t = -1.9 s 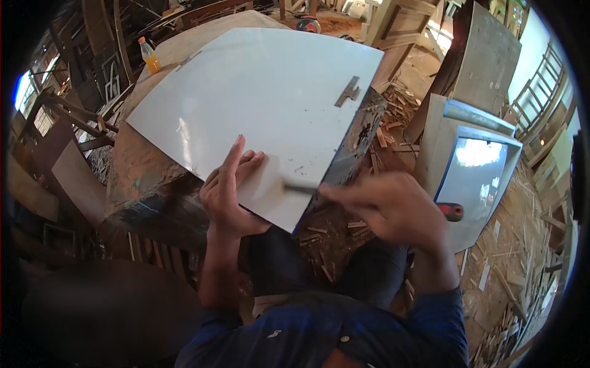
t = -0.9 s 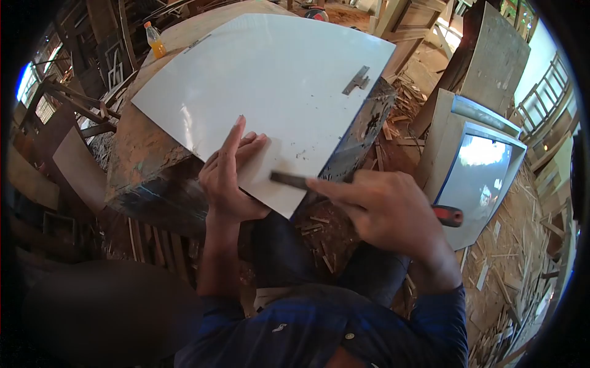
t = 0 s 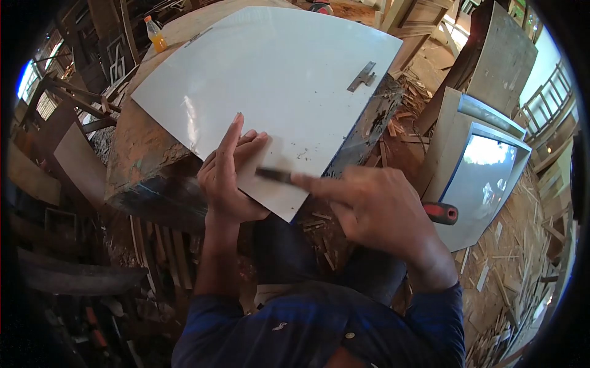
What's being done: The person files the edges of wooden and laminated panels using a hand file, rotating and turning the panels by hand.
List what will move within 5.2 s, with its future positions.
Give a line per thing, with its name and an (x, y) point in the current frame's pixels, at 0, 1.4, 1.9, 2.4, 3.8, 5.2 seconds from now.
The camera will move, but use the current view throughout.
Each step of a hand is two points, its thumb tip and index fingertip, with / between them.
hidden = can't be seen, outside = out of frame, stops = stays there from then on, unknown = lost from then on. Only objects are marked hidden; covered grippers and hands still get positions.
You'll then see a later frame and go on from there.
white laminated wooden panel with blue edge: (269, 99) (291, 91) (310, 86) (309, 82) (301, 87) (289, 89)
hand file with red and black handle: (355, 193) (385, 172) (425, 136) (443, 173) (371, 215) (394, 191)
left hand: (280, 176)/(241, 118) (290, 181)/(239, 116) (298, 206)/(257, 122) (378, 161)/(355, 93) (265, 132)/(259, 109) (264, 134)/(260, 104)
right hand: (335, 200)/(302, 180) (366, 161)/(343, 149) (402, 124)/(386, 109) (435, 165)/(434, 146) (360, 226)/(360, 201) (374, 188)/(346, 161)

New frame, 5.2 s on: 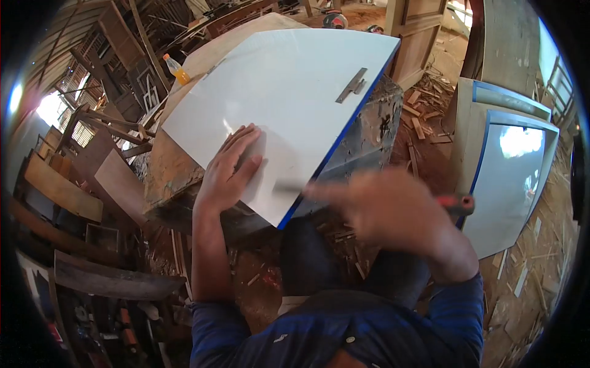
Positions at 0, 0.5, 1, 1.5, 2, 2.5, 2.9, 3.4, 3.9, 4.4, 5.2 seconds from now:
white laminated wooden panel with blue edge: (277, 112) (281, 110) (291, 98) (291, 100) (282, 104) (282, 104) (284, 103) (284, 102) (281, 107) (279, 110) (276, 111)
hand file with red and black handle: (373, 196) (407, 155) (398, 163) (438, 127) (438, 127) (437, 104) (437, 118) (434, 122) (419, 126) (430, 130) (389, 177)
left hand: (258, 154)/(255, 129) (261, 165)/(263, 137) (261, 164)/(264, 134) (298, 153)/(296, 118) (359, 123)/(365, 84) (354, 126)/(349, 78) (356, 127)/(349, 78) (361, 123)/(350, 78) (337, 82)/(332, 72) stops
right hand: (352, 194)/(322, 171) (378, 142)/(356, 115) (380, 153)/(364, 139) (419, 110)/(409, 90) (418, 117)/(406, 96) (409, 98)/(394, 89) (407, 97)/(394, 85) (406, 101)/(390, 89) (388, 123)/(370, 114) (400, 126)/(384, 116) (373, 177)/(345, 165)

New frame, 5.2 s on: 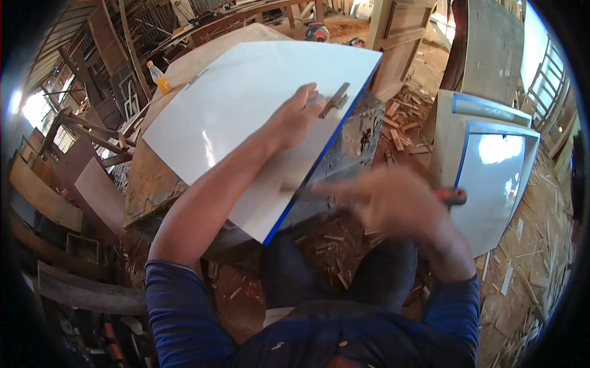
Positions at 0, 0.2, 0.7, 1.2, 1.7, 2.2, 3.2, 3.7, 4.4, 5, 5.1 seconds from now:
white laminated wooden panel with blue edge: (258, 124) (257, 124) (258, 125) (260, 119) (263, 109) (268, 110) (256, 64) (274, 62) (290, 36) (283, 39) (284, 39)
hand file with red and black handle: (373, 191) (364, 203) (381, 163) (390, 162) (414, 103) (414, 74) (427, 68) (405, 63) (411, 58) (403, 65) (402, 65)
left hand: (321, 99)/(311, 86) (318, 96)/(312, 85) (316, 95)/(312, 88) (316, 92)/(315, 87) (337, 133)/(322, 92) (331, 144)/(334, 95) (293, 213)/(243, 175) (258, 240)/(241, 254) (361, 61)/(322, 43) (363, 71)/(322, 51) (363, 71)/(322, 51)
right hand: (357, 192)/(329, 180) (345, 213)/(312, 200) (352, 183)/(323, 163) (370, 157)/(348, 144) (388, 97)/(375, 86) (387, 65)/(378, 60) (402, 47)/(405, 56) (384, 53)/(384, 58) (394, 50)/(389, 62) (392, 58)/(391, 71) (390, 58)/(390, 72)

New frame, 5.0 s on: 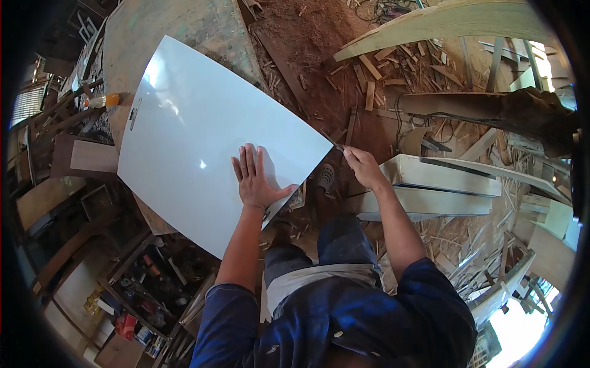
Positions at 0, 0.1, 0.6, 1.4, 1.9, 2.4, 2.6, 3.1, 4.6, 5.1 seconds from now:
white laminated wooden panel with blue edge: (212, 143) (213, 142) (210, 138) (216, 135) (223, 135) (224, 138) (224, 138) hidden (208, 156) (203, 160)
hand file with red and black handle: (355, 158) (354, 158) (352, 154) (355, 153) (357, 149) (356, 150) (355, 150) (351, 149) (341, 171) (324, 190)
right hand: (345, 151)/(343, 148) (344, 150)/(341, 149) (340, 147)/(339, 148) (337, 141)/(337, 157) (336, 140)/(343, 156) (335, 139)/(342, 154) (335, 141)/(338, 155) (332, 139)/(332, 152) (323, 159)/(335, 148) (313, 177)/(320, 183)

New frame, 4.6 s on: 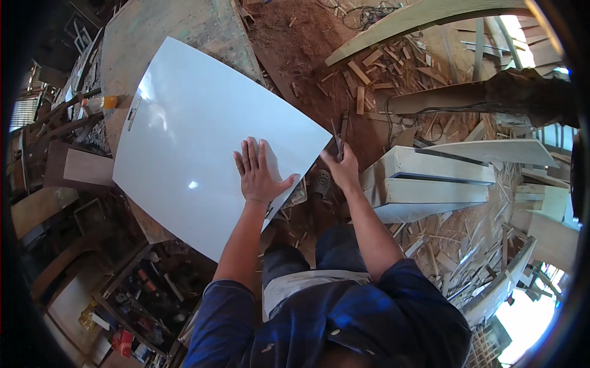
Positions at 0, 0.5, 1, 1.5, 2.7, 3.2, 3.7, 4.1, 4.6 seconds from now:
white laminated wooden panel with blue edge: (212, 147) (206, 152) (211, 150) (214, 148) (220, 145) (216, 153) (218, 166) (212, 166) (211, 164)
hand file with red and black handle: (342, 161) (326, 181) (325, 182) (331, 184) (339, 150) (317, 210) (326, 190) (300, 211) (311, 213)
left hand: (292, 174)/(261, 140) (281, 168)/(259, 143) (290, 175)/(257, 142) (295, 181)/(258, 141) (296, 177)/(261, 140) (279, 163)/(259, 141) (275, 172)/(259, 148) (269, 227)/(255, 203) (248, 241)/(233, 222)
right hand: (325, 149)/(334, 140) (315, 169)/(322, 175) (317, 175)/(324, 180) (321, 168)/(328, 176) (331, 134)/(336, 146) (307, 196)/(314, 204) (313, 178)/(314, 181) (279, 207)/(297, 201) (300, 200)/(306, 202)

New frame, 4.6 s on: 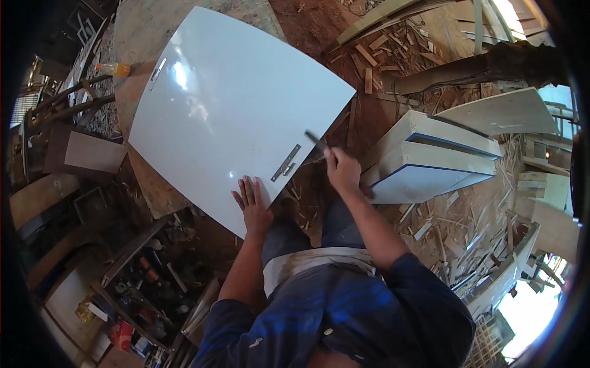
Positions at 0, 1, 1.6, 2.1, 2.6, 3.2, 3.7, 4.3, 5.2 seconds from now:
white laminated wooden panel with blue edge: (232, 118) (226, 116) (214, 126) (158, 133) (92, 341) (126, 266) (164, 240) (213, 156) (237, 144)
hand file with red and black handle: (337, 164) (339, 153) (345, 119) (338, 204) (210, 359) (225, 229) (253, 214) (345, 128) (332, 207)
left hand: (267, 202)/(254, 178) (267, 206)/(255, 181) (240, 230)/(228, 227) (241, 239)/(230, 232) (103, 366)/(67, 331) (116, 324)/(110, 315) (157, 291)/(152, 287) (184, 219)/(181, 219) (242, 145)/(210, 125)
right hand: (327, 149)/(331, 154) (330, 141)/(334, 148) (330, 97)/(332, 104) (283, 186)/(303, 140) (190, 364)/(180, 340) (211, 241)/(226, 226) (235, 237)/(255, 209) (317, 143)/(336, 126) (329, 200)/(332, 189)

